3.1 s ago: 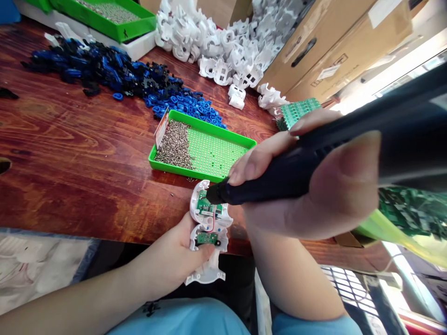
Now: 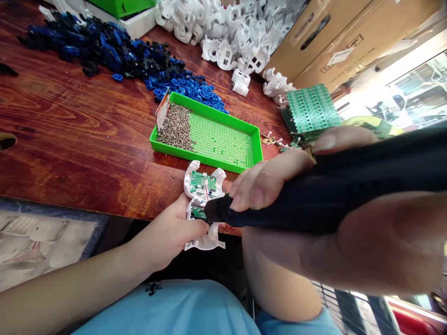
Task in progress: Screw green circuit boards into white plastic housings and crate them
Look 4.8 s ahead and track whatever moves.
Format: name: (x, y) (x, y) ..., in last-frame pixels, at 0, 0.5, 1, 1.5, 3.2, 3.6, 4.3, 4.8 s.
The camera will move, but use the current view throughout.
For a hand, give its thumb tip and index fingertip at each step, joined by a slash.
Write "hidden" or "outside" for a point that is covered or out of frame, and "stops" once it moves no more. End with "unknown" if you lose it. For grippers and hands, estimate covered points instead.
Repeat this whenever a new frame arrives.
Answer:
black electric screwdriver: hidden (341, 197) (358, 130) (351, 89) hidden hidden (421, 242) outside
white plastic housing with two wired boards: (204, 205) (204, 206) (204, 207) (207, 206) (205, 204) (204, 204) (207, 251) (219, 296)
left hand: (217, 227)/(217, 185) (214, 230)/(219, 186) (216, 223)/(217, 201) (222, 217)/(218, 196) (225, 214)/(216, 175) (224, 214)/(223, 178) (220, 279)/(219, 245) (221, 311)/(231, 245)

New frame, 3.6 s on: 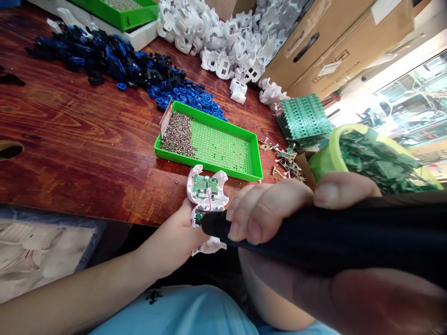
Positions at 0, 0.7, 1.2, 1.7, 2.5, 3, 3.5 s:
black electric screwdriver: hidden (402, 242) outside stops
white plastic housing with two wired boards: (207, 209) (210, 255) (223, 298) (227, 294) (229, 279) (228, 277) (244, 278)
left hand: (227, 218)/(224, 183) (224, 281)/(222, 249) (225, 314)/(233, 249) (230, 310)/(234, 245) (232, 298)/(241, 257) (224, 306)/(237, 274) unknown

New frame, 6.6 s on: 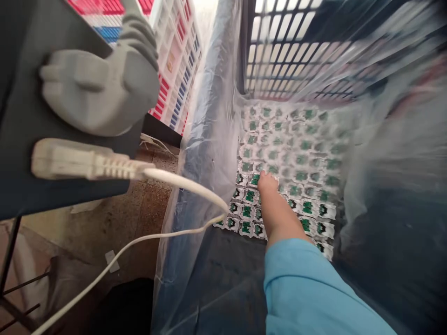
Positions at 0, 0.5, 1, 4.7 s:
white plastic housing with two wired boards: (271, 181) (264, 190) hidden hidden
right hand: (258, 177)/(262, 174) (251, 192)/(258, 189) (231, 180)/(249, 161) unknown

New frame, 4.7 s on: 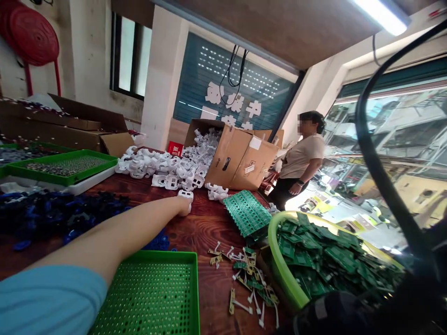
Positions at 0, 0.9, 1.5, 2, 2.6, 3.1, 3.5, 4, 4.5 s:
right hand: (225, 245)/(225, 236) outside unknown

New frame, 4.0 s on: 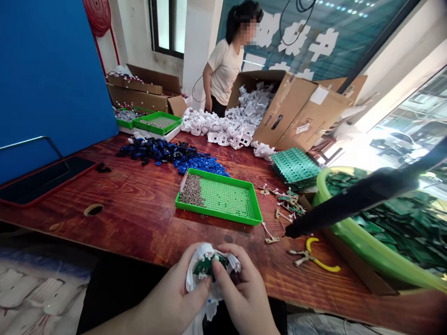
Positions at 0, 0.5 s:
white plastic housing: (207, 279) (174, 255)
green circuit board: (210, 265) (178, 242)
left hand: (212, 270)/(214, 248) (181, 245)/(185, 228)
right hand: (217, 263)/(217, 250) (182, 234)/(181, 234)

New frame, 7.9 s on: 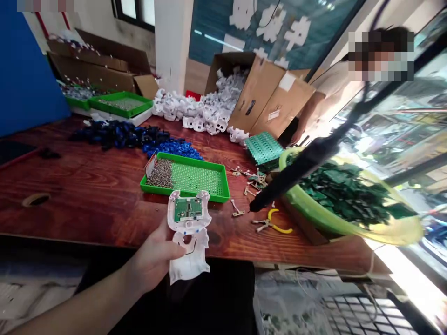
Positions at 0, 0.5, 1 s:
left hand: (187, 248)/(196, 206) (175, 250)/(190, 217) (178, 250)/(192, 218)

